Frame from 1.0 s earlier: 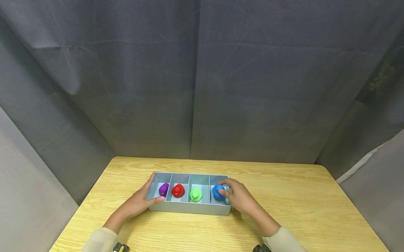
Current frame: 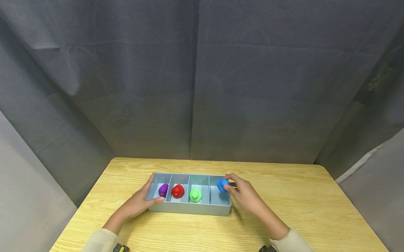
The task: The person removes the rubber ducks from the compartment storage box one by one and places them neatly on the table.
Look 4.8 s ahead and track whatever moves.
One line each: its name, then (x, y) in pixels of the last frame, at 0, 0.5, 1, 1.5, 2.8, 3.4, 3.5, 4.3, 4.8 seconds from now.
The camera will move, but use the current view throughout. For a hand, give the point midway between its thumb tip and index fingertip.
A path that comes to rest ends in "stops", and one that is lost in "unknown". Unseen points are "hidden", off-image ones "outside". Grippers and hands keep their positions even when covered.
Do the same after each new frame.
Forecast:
blue rubber duck: (223, 185) (229, 185) (236, 186) (240, 190) (241, 197) stops
right hand: (229, 182) (235, 180) (241, 181) (244, 186) (246, 194) (246, 191) (245, 189) (233, 181) (222, 181)

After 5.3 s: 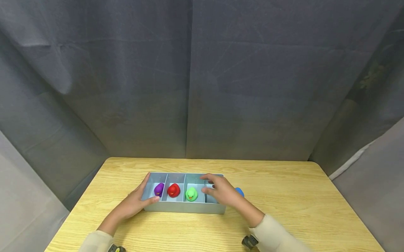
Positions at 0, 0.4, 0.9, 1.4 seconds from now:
right hand: (207, 182) (199, 185) (196, 189) (196, 192)

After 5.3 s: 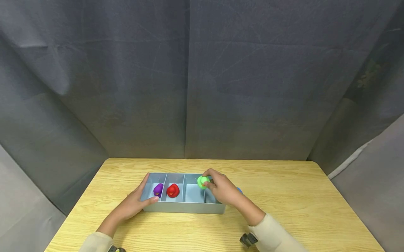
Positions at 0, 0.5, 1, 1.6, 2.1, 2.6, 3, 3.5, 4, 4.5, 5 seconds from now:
green rubber duck: (203, 182) (209, 181) (217, 181) (228, 185) (239, 187) (249, 191) (251, 196) stops
right hand: (209, 179) (213, 178) (221, 178) (233, 180) (244, 182) (253, 186) (255, 190) (255, 192) (255, 189) (251, 183) (239, 180)

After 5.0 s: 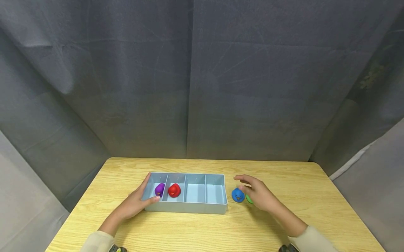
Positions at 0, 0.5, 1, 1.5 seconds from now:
right hand: (241, 180) (226, 180) (211, 180) (198, 181)

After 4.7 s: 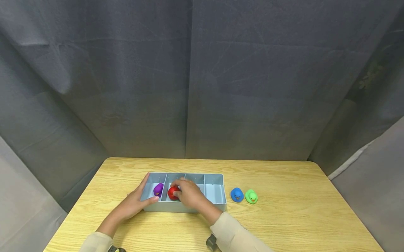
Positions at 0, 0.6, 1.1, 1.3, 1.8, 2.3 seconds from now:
red rubber duck: (174, 193) (174, 188) (175, 186) (176, 185) (178, 182) (182, 182)
right hand: (179, 189) (180, 184) (181, 181) (182, 180) (184, 178) (188, 179)

